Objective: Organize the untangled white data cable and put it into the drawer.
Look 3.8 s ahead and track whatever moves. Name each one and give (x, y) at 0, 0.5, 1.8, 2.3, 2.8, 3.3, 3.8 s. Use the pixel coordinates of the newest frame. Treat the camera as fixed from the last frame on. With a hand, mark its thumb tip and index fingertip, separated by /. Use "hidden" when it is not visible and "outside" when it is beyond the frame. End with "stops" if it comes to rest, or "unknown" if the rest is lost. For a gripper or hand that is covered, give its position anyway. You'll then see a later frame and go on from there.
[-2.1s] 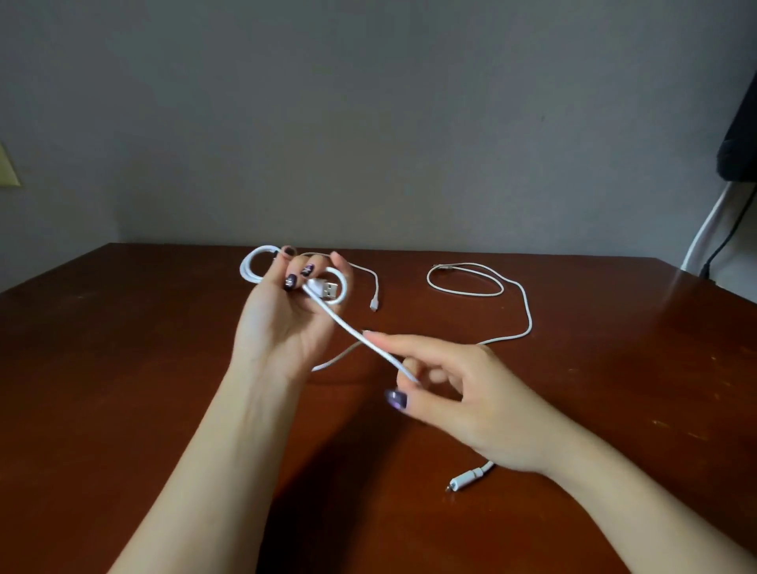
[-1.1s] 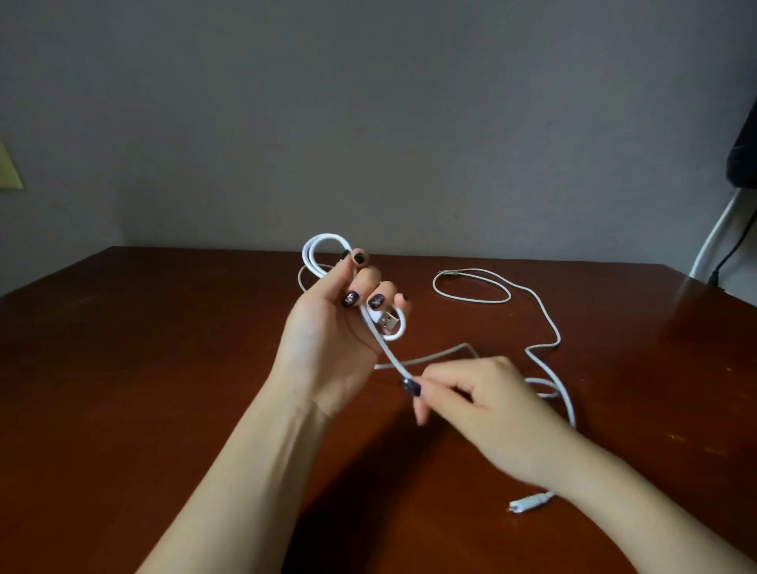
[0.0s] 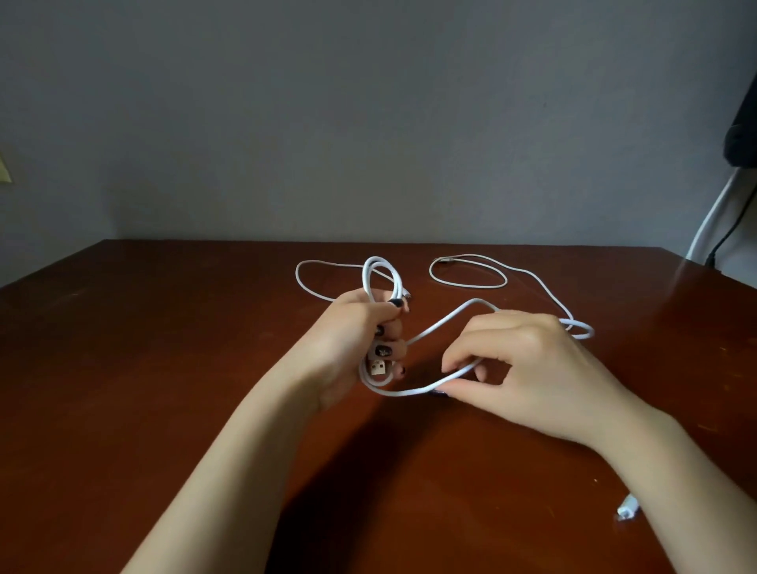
white USB data cable: (382, 322) (408, 295) (393, 318) (421, 329) (455, 342) (391, 303) (403, 304)
left hand: (396, 310)/(406, 316) (419, 296)/(431, 311) (412, 315)/(415, 330) unknown
right hand: (435, 381)/(442, 377) (441, 352)/(479, 348) (468, 303)/(478, 321) unknown

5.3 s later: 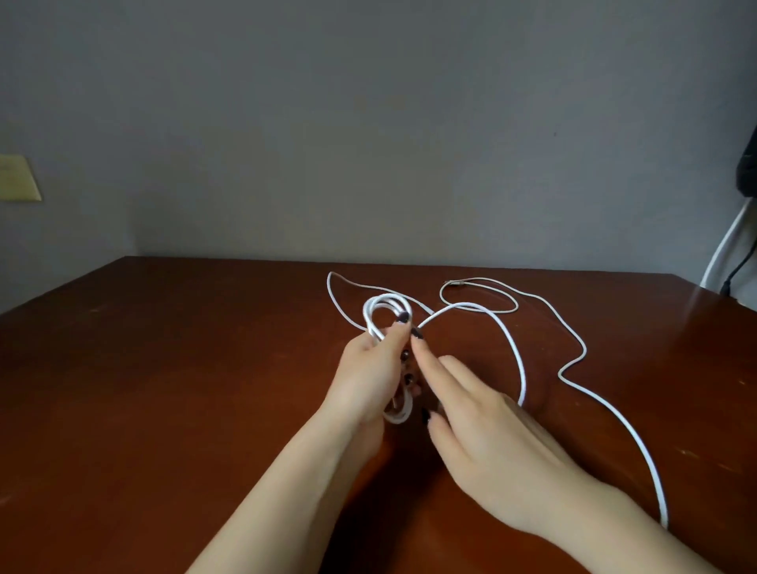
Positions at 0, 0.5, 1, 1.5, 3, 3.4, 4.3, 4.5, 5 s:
white USB data cable: (393, 337) (368, 313) (351, 321) (322, 301) (454, 359) (477, 382) (470, 384) (453, 366) (419, 333)
left hand: (411, 318)/(426, 341) (384, 281)/(403, 302) (348, 277)/(353, 301) (350, 255)/(371, 269) (452, 422)/(478, 368) (483, 433)/(479, 412) (501, 353)/(508, 401) (474, 328)/(492, 373) (435, 293)/(457, 331)
right hand: (418, 395)/(408, 310) (427, 390)/(395, 364) (408, 420)/(394, 415) (479, 351)/(494, 368) (452, 373)/(487, 362) (447, 384)/(488, 359) (522, 300)/(521, 334) (535, 297)/(527, 330) (526, 292)/(508, 337)

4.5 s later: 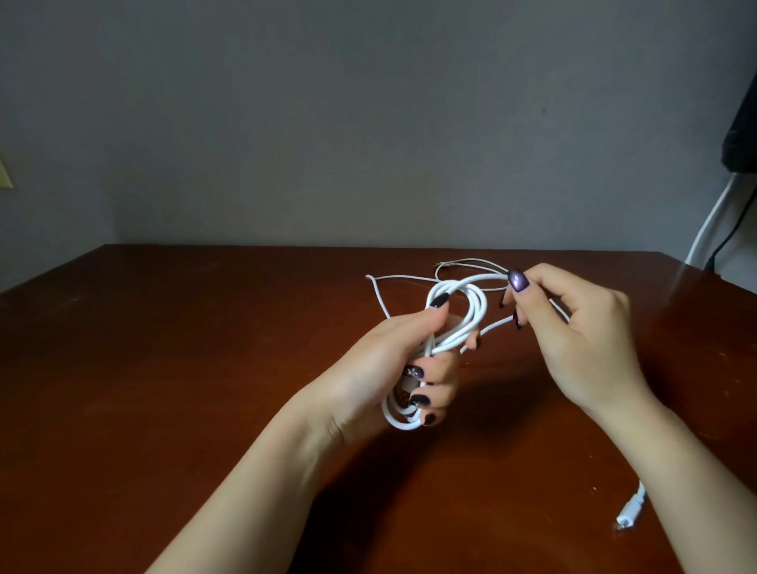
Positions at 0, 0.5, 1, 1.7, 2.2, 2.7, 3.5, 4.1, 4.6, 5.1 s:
white USB data cable: (438, 343) (403, 311) (420, 306) (415, 319) (352, 300) (341, 307) (391, 322) (421, 341) (422, 338) (454, 380)
left hand: (458, 304)/(477, 348) (418, 269)/(441, 307) (414, 262)/(435, 321) (440, 308)/(459, 334) (372, 270)/(377, 266) (343, 261)/(351, 275) (426, 288)/(418, 320) (442, 334)/(436, 372) (451, 297)/(456, 349) (473, 316)/(501, 400)
right hand: (519, 271)/(511, 305) (511, 267)/(493, 313) (461, 321)/(480, 369) (443, 354)/(439, 347) (410, 369)/(404, 365) (377, 379)/(387, 374) (449, 377)/(474, 361) (449, 348)/(495, 330) (469, 308)/(514, 311) (459, 328)/(500, 320)

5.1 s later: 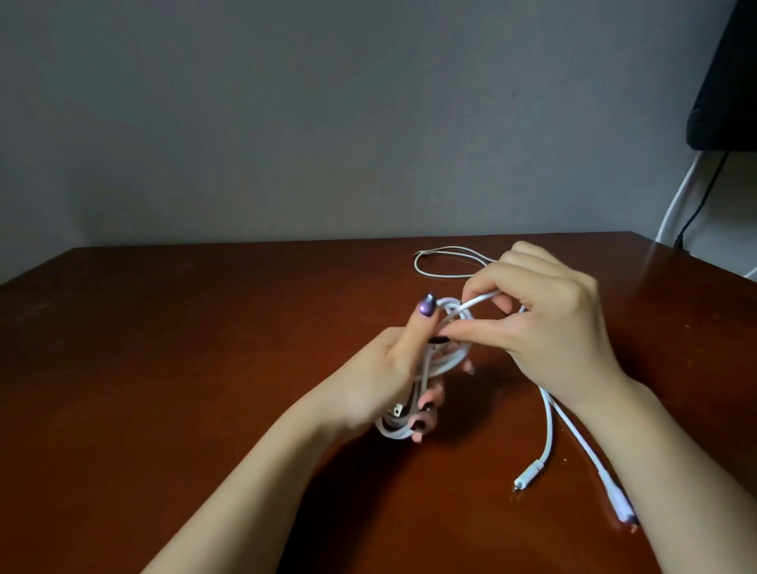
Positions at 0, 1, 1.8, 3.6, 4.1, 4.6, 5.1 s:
white USB data cable: (426, 365) (366, 305) (365, 301) (414, 305) (408, 308) (377, 293) (345, 288)
left hand: (441, 301)/(473, 381) (357, 249)/(382, 291) (351, 247)/(418, 269) (412, 240)/(437, 324) unknown
right hand: (429, 313)/(469, 303) (461, 258)/(438, 292) (424, 315)/(462, 366) (443, 263)/(448, 259) (440, 279)/(401, 290) (430, 327)/(410, 290) (438, 292)/(430, 299)

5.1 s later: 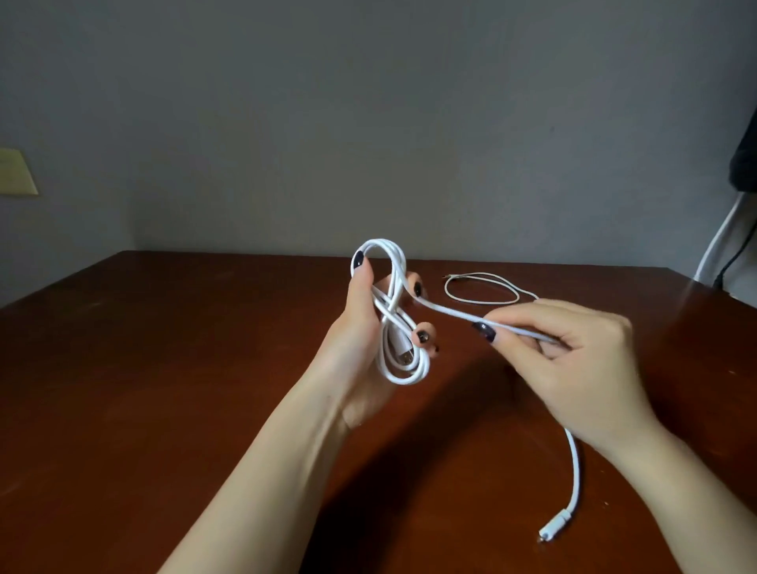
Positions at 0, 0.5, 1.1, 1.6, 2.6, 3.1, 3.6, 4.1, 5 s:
white USB data cable: (392, 310) (380, 316) (348, 318) (386, 321) (416, 347) (456, 386) (445, 390) (500, 329) (486, 346)
left hand: (366, 249)/(407, 282) (359, 264)/(401, 298) (319, 262)/(363, 295) (407, 283)/(412, 322) (455, 346)/(441, 373) unknown
right hand: (484, 321)/(475, 327) (453, 361)/(436, 365) (439, 378)/(417, 385) (441, 378)/(429, 388) unknown

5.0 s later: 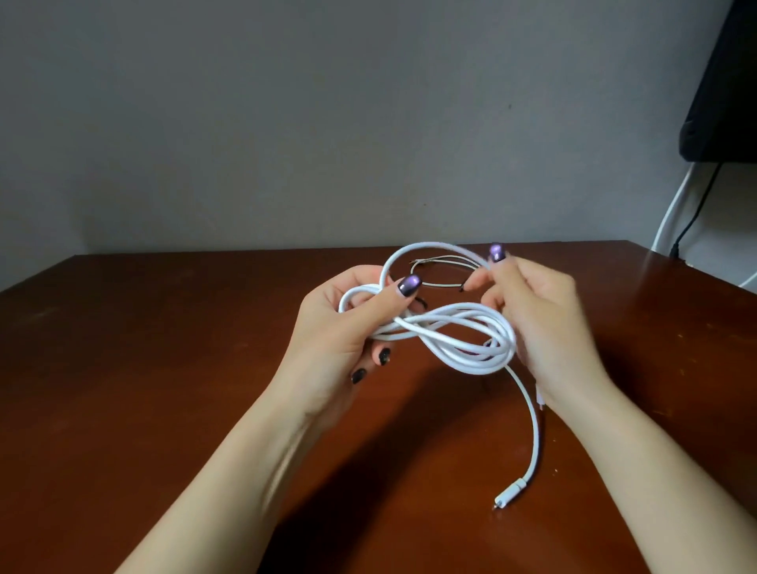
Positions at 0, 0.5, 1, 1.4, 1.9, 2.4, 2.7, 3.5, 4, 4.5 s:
white USB data cable: (432, 328) (357, 307) (375, 317) (376, 302) (375, 292) (401, 310) (417, 313) (429, 307) (487, 265) (455, 330)
left hand: (415, 284)/(407, 304) (334, 276)/(310, 291) (373, 277)/(361, 283) (359, 263)/(344, 269) (360, 254)/(344, 258) (389, 270)/(370, 276) (408, 279)/(400, 294) (381, 270)/(394, 313) (466, 327)/(430, 365) (438, 320)/(431, 330)
right hand: (486, 244)/(469, 294) (389, 353)/(402, 371) (397, 353)/(405, 356) (416, 303)/(428, 298) (395, 300)/(397, 272) (423, 289)/(427, 309) (426, 278)/(427, 305) (457, 270)/(447, 301) (524, 230)/(516, 267) (439, 292)/(461, 313)

